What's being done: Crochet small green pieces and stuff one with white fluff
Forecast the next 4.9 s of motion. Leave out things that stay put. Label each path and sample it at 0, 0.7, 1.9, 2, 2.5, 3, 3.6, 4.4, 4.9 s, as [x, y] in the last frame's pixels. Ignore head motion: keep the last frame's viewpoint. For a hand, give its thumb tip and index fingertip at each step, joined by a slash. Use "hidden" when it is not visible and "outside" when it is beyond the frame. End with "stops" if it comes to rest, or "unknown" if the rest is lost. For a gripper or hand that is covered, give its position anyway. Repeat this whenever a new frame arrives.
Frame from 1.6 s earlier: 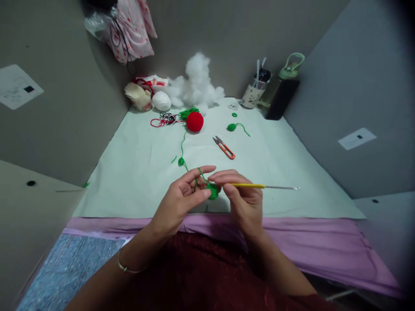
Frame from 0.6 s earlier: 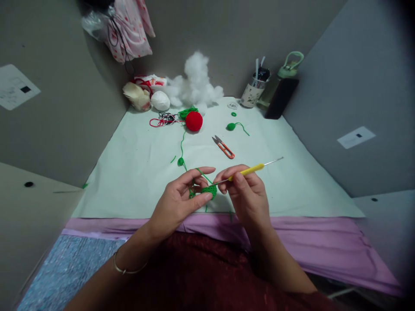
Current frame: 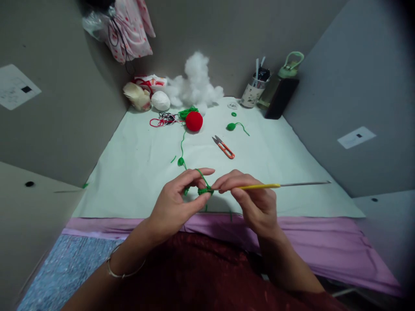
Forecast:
yellow-handled crochet hook: [259, 187] [256, 203] [260, 196] [258, 186] [258, 177] [259, 177] [261, 183] [264, 191] [263, 186]
left hand: [208, 193]/[212, 172] [205, 191]/[213, 175] [212, 193]/[209, 164] [214, 194]/[210, 164] [210, 191]/[212, 181] [211, 193]/[211, 181] [212, 196]/[213, 185] [209, 194]/[212, 182] [209, 187]/[210, 182]
right hand: [231, 190]/[220, 191] [221, 197]/[211, 198] [227, 189]/[219, 187] [232, 184]/[224, 183] [242, 176]/[233, 180] [241, 177]/[232, 179] [237, 183]/[228, 183] [236, 187]/[225, 185] [236, 181]/[226, 181]

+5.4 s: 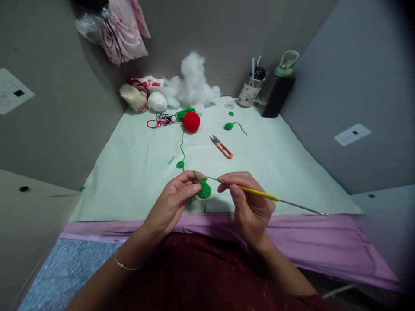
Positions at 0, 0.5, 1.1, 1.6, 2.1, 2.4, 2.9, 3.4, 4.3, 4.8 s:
yellow-handled crochet hook: [261, 194] [260, 193] [250, 197] [251, 203] [254, 181] [249, 226] [228, 231] [250, 181] [240, 213] [243, 177]
left hand: [203, 184]/[203, 179] [203, 184]/[203, 180] [210, 190]/[210, 169] [211, 190]/[205, 163] [206, 190]/[205, 167] [203, 190]/[202, 166] [208, 194]/[201, 164] [207, 189]/[207, 165] [206, 186]/[211, 169] [210, 194]/[212, 170]
right hand: [231, 185]/[223, 182] [232, 186]/[223, 183] [221, 190]/[213, 186] [222, 190]/[217, 185] [233, 183]/[223, 185] [216, 203]/[208, 200] [211, 201]/[197, 200] [230, 182]/[221, 184] [213, 193]/[206, 187] [224, 178]/[216, 179]

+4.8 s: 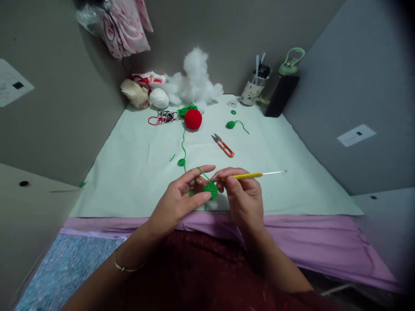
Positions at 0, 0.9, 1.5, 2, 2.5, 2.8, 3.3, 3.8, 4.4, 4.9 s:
yellow-handled crochet hook: [246, 176] [238, 220] [254, 183] [249, 174] [247, 183] [247, 180] [250, 173] [257, 187] [237, 224] [245, 201]
green crochet piece in progress: [211, 190] [201, 186] [200, 192] [204, 196] [206, 189] [209, 192] [205, 194] [200, 190] [206, 194] [203, 184]
left hand: [212, 193]/[214, 168] [203, 190]/[213, 170] [203, 186]/[209, 168] [207, 196]/[217, 174] [210, 190]/[212, 172] [206, 190]/[215, 172] [207, 198]/[216, 176] [201, 195]/[213, 175] [207, 184]/[210, 168] [209, 185]/[203, 161]
right hand: [226, 177]/[218, 178] [215, 197]/[205, 195] [234, 182]/[226, 183] [236, 176]/[228, 181] [223, 183]/[214, 183] [228, 182]/[218, 181] [234, 179]/[223, 183] [229, 189]/[217, 188] [212, 195]/[205, 190] [214, 190]/[206, 184]

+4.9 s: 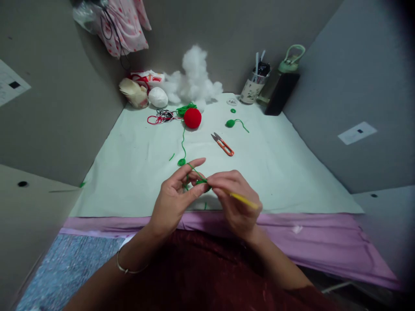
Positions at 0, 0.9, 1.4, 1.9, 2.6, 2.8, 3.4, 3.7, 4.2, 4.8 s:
yellow-handled crochet hook: [245, 200] [246, 173] [256, 177] [241, 231] [247, 180] [246, 197] [247, 174] [243, 171] [259, 183] [252, 220]
green crochet piece in progress: [202, 183] [205, 189] [203, 190] [200, 182] [207, 189] [207, 184] [213, 190] [208, 193] [202, 190] [200, 186]
left hand: [208, 184]/[203, 160] [206, 188]/[208, 167] [206, 192]/[207, 168] [205, 183]/[201, 163] [209, 188]/[208, 164] [210, 186]/[206, 162] [210, 192]/[216, 172] [210, 196]/[212, 172] [206, 196]/[210, 172] [205, 188]/[205, 169]
right hand: [213, 189]/[206, 183] [231, 172]/[223, 177] [233, 181]/[224, 185] [215, 198]/[203, 196] [225, 179]/[215, 179] [216, 187]/[207, 183] [227, 176]/[218, 176] [231, 173]/[224, 179] [230, 187]/[219, 188] [218, 198]/[207, 197]

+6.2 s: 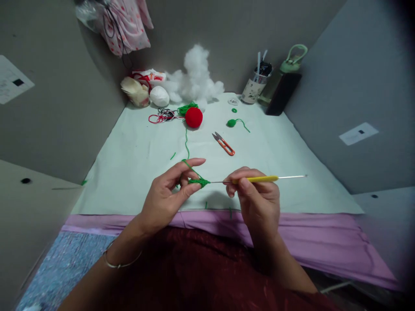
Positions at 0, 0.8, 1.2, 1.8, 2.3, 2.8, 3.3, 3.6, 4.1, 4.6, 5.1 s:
yellow-handled crochet hook: [259, 179] [260, 178] [247, 175] [251, 170] [261, 189] [230, 224] [257, 178] [253, 179] [250, 172] [251, 179] [252, 179]
green crochet piece in progress: [199, 182] [200, 182] [214, 191] [204, 189] [200, 187] [202, 183] [202, 188] [201, 187] [200, 190] [213, 190] [213, 194]
left hand: [202, 183]/[203, 161] [203, 176]/[211, 166] [212, 192]/[218, 170] [208, 192]/[209, 165] [204, 190]/[208, 165] [208, 184]/[205, 160] [204, 183]/[205, 161] [211, 189]/[209, 163] [203, 187]/[213, 169] [211, 190]/[213, 163] [211, 192]/[211, 160]
right hand: [240, 178]/[233, 179] [237, 175]/[228, 175] [226, 177]/[220, 177] [234, 176]/[225, 179] [229, 190]/[219, 190] [209, 195]/[199, 193] [237, 178]/[228, 179] [231, 179]/[224, 181] [238, 171]/[231, 176] [229, 180]/[220, 179] [226, 184]/[223, 182]

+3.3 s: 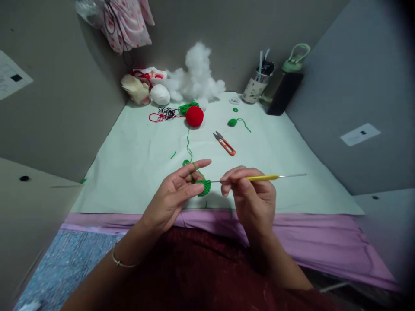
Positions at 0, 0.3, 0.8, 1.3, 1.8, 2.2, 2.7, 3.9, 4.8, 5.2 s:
yellow-handled crochet hook: [259, 179] [255, 179] [252, 172] [253, 179] [254, 179] [251, 171] [266, 186] [236, 224] [254, 172] [249, 217]
green crochet piece in progress: [204, 187] [202, 187] [201, 190] [214, 190] [215, 194] [210, 191] [203, 187] [205, 180] [201, 184] [215, 180]
left hand: [205, 183]/[207, 161] [212, 189]/[211, 163] [204, 187]/[215, 169] [213, 190]/[214, 163] [212, 192]/[212, 159] [212, 192]/[208, 157] [207, 190]/[206, 158] [209, 181]/[201, 159] [208, 187]/[210, 161] [224, 165]/[225, 150]
right hand: [239, 178]/[230, 179] [233, 179]/[226, 181] [239, 171]/[233, 176] [231, 180]/[222, 179] [227, 184]/[224, 182] [234, 174]/[230, 177] [233, 186]/[225, 186] [213, 197]/[205, 192] [233, 175]/[228, 177] [224, 180]/[214, 175]

